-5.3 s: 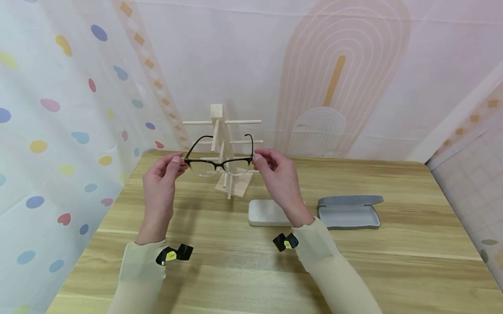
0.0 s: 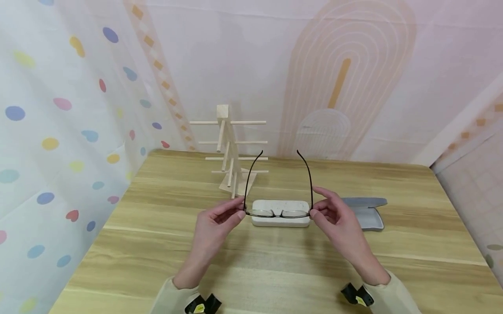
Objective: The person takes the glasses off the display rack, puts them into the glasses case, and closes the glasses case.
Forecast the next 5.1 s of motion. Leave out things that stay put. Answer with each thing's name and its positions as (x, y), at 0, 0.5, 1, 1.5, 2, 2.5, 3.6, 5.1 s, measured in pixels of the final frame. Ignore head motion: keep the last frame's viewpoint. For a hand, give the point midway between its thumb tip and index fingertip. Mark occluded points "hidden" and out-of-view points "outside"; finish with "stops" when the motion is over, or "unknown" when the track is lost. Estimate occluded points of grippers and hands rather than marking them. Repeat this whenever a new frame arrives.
right hand: (299, 199) (302, 203) (298, 207) (297, 210) (295, 214) stops

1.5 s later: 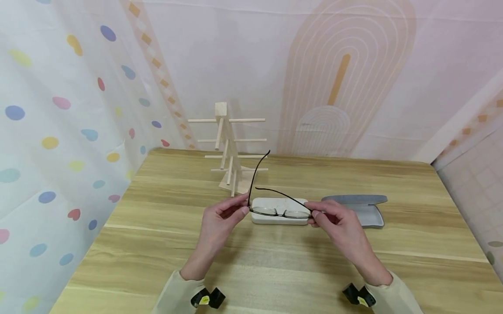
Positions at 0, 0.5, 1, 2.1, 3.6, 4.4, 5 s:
black-framed glasses: (281, 214) (280, 213) (279, 214) (277, 214) (278, 213) (283, 215) (294, 215)
left hand: (237, 201) (236, 202) (236, 202) (235, 203) (238, 204) (244, 207) (254, 207)
right hand: (296, 208) (294, 212) (293, 212) (291, 213) (293, 211) (299, 208) (309, 207)

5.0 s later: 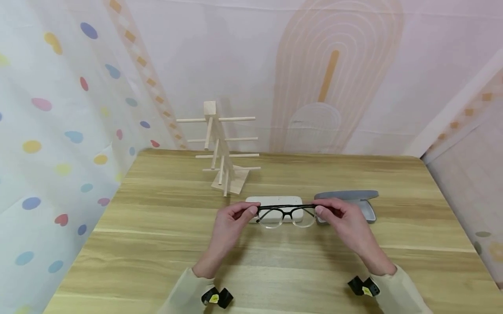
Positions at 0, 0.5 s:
black-framed glasses: (287, 213) (302, 212)
left hand: (247, 207) (262, 207)
right hand: (302, 205) (315, 204)

